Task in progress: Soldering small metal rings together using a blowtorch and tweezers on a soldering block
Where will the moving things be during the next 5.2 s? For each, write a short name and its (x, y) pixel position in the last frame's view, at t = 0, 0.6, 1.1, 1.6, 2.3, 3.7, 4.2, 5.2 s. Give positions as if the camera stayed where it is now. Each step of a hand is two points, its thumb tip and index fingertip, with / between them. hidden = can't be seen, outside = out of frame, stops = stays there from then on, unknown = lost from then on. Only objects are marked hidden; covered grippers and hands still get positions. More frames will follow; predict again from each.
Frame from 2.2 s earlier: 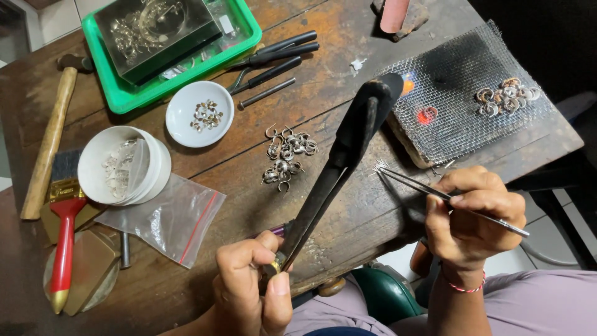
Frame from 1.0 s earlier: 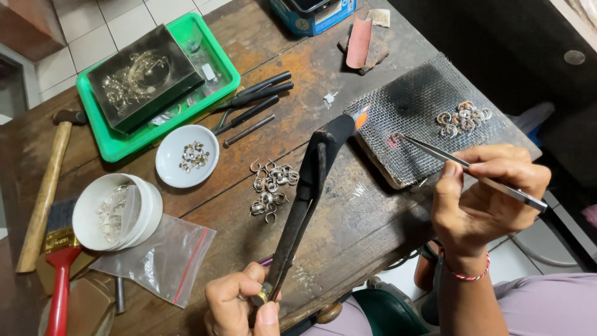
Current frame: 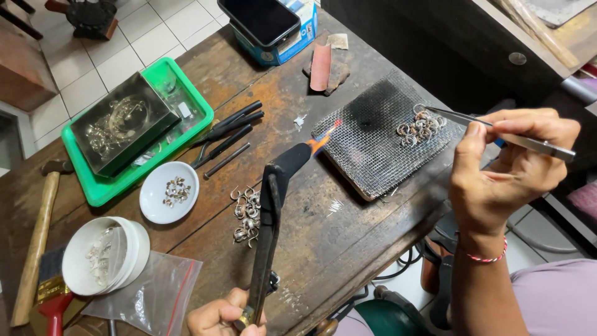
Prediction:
black gas blowtorch: (267, 238) (265, 225) (263, 227) (275, 226) (286, 233) (283, 236) (305, 239) (306, 240)
steel tweezers: (499, 132) (464, 140) (300, 249) (294, 250) (383, 199) (448, 180) (441, 182) (453, 182)
small silver ring: (252, 242) (252, 242) (252, 242) (251, 243) (371, 139) (357, 152) stops
left hand: (259, 320)/(235, 324) (244, 326)/(230, 307) (235, 332)/(224, 310) outside/(230, 308) (254, 330)/(240, 312) (255, 324)/(242, 314) (265, 324)/(257, 315) (268, 325)/(256, 312)
right hand: (480, 117)/(502, 127) (477, 150)/(470, 163) (289, 255)/(300, 244) (283, 259)/(286, 248) (388, 196)/(367, 200) (435, 174)/(463, 182) (426, 177)/(455, 182) (441, 176)/(468, 185)

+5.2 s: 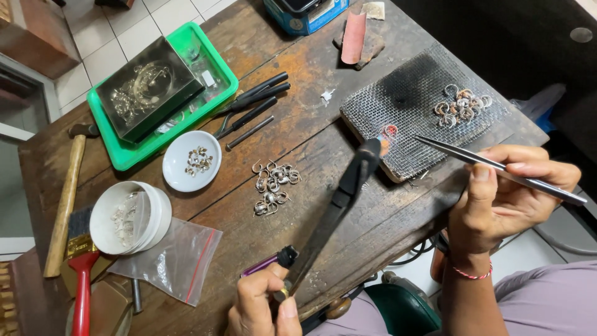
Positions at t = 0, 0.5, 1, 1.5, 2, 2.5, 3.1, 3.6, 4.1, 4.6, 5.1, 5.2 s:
steel tweezers: (499, 169) (486, 173) (479, 172) stops
right hand: (485, 162)/(516, 173) (473, 165)/(502, 175) (462, 164)/(493, 173) stops

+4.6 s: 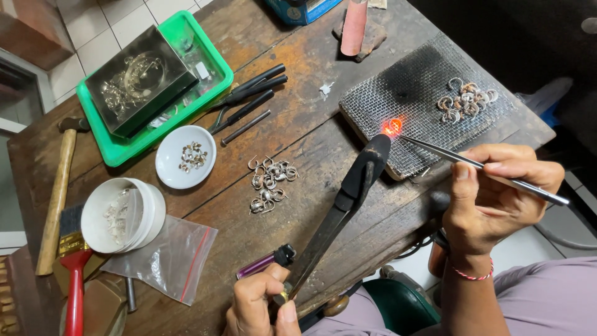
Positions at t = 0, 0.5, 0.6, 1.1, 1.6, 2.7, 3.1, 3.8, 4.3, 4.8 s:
black gas blowtorch: (333, 218) (333, 219) (333, 219) (273, 216) (295, 222) (300, 212) (299, 213) (304, 212) (299, 207) (299, 203)
steel tweezers: (484, 168) (485, 168) (485, 168) (491, 173) (429, 214) (485, 151) (480, 150) (552, 116) (535, 138) (333, 202)
small silver ring: (395, 126) (395, 126) (395, 126) (395, 126) (395, 126) (395, 126) (395, 125) (457, 85) stops
left hand: (288, 301)/(278, 288) (287, 301)/(279, 287) (288, 301)/(279, 288) (263, 308)/(241, 299) (262, 313)/(247, 296) (267, 301)/(253, 289) (267, 300)/(255, 290) (267, 292)/(251, 292) (267, 298)/(255, 285) (268, 306)/(257, 284)
right hand: (467, 161)/(499, 171) (467, 161)/(499, 171) (467, 161)/(499, 170) (477, 166)/(507, 179) (412, 214)/(439, 218) (463, 142)/(492, 151) (458, 140)/(488, 149) (547, 103)/(548, 122) (529, 129)/(555, 157) (327, 213)/(322, 208)

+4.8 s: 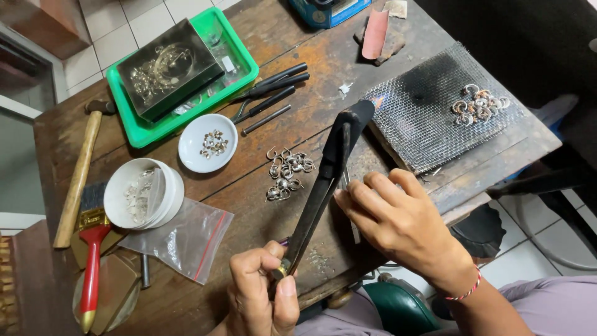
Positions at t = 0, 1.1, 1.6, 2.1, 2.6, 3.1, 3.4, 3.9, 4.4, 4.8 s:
black gas blowtorch: (320, 191) hidden hidden (339, 193) (344, 182) (342, 179) (310, 177) (287, 192) (298, 194) (302, 196)
steel tweezers: (349, 194) hidden hidden (429, 216) (331, 203) (345, 215) stops

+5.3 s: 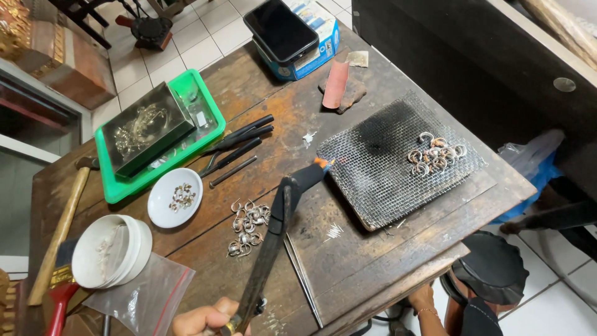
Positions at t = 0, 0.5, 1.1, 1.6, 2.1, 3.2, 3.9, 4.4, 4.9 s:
black gas blowtorch: (268, 247) (268, 246) (269, 248) (268, 248) (228, 259) (276, 255) (266, 267) (246, 256) (244, 257)
steel tweezers: (303, 280) (303, 280) (303, 280) (303, 280) (303, 280) (303, 280) (272, 273) (308, 262) (297, 251)
small silver ring: hidden hidden hidden hidden hidden hidden (223, 264) (223, 264) (250, 257)
left hand: (239, 326)/(222, 328) (235, 334)/(217, 317) (233, 327)/(215, 320) (241, 331)/outside outside outside/(218, 317) outside outside/(195, 335) outside/(193, 331)
right hand: (410, 322)/(411, 326) (390, 294)/(393, 298) (368, 239)/(372, 244) (367, 202)/(371, 207) (394, 214)/(396, 220) (497, 255)/(497, 250) (286, 321)/(280, 306) (295, 272)/(287, 268) (280, 260)/(280, 252)

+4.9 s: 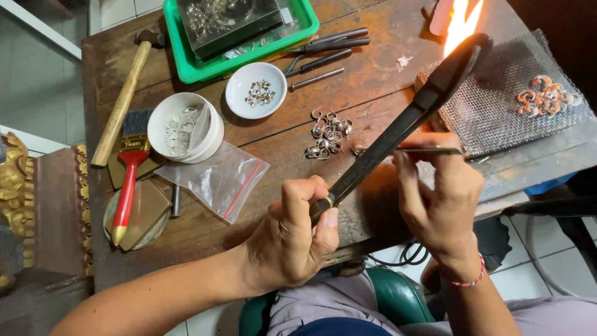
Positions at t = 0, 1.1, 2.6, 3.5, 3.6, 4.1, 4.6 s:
black gas blowtorch: (396, 133) (404, 142) (405, 160) (405, 167) (389, 153) (410, 163) (409, 177)
steel tweezers: (415, 150) (486, 179) outside (584, 140) (581, 140) (585, 143) outside
small silver ring: (361, 147) hidden hidden hidden (488, 103) hidden hidden
left hand: (330, 218)/(322, 194) (336, 220)/(328, 195) (347, 228)/(332, 200) (342, 231)/(332, 208) (339, 225)/(324, 204) (349, 232)/(336, 210) (347, 240)/(337, 218)
right hand: (406, 152)/(412, 143) (463, 165)/(471, 166) outside (575, 130)/outside (574, 129)/(596, 137) (580, 130)/outside outside

